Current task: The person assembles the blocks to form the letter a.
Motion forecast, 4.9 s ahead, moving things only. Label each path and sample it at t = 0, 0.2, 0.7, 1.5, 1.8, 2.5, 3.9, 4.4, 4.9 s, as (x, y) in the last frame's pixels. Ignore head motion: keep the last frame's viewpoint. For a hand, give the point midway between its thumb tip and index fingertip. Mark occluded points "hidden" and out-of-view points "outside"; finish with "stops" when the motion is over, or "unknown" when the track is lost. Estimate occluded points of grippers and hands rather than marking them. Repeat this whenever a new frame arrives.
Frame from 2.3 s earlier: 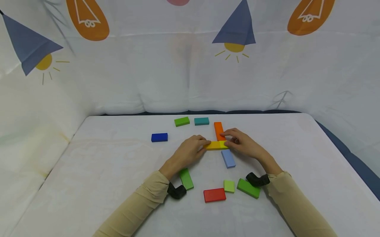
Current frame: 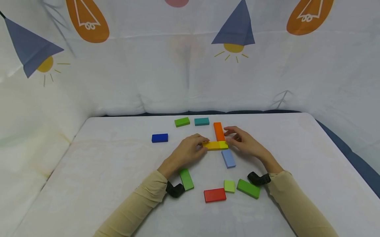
left hand: (208, 147) (207, 144) (202, 138) (200, 123) (202, 121) (203, 123) (205, 127) stops
right hand: (226, 137) (227, 138) (229, 144) (233, 160) stops

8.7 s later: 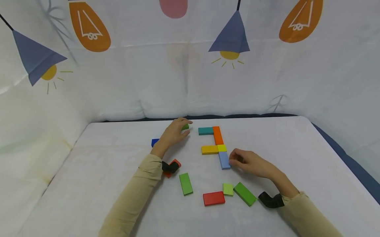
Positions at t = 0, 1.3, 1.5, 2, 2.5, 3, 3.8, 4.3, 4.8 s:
green rectangular block: (185, 127) (181, 126) (181, 127) (183, 128) (185, 130) (188, 131) (190, 133) stops
left hand: (191, 128) (181, 128) (181, 128) (182, 130) (184, 131) (187, 132) (190, 134) stops
right hand: (232, 165) (233, 187) (233, 188) (233, 190) (232, 193) (232, 195) (232, 193) (232, 192) (230, 189)

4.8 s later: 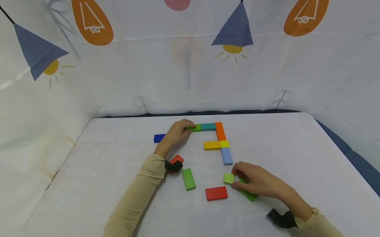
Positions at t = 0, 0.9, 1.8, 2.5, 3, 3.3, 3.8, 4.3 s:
left hand: (193, 130) (196, 125) (195, 135) (194, 134) (195, 134) (188, 132) (172, 130) (168, 135)

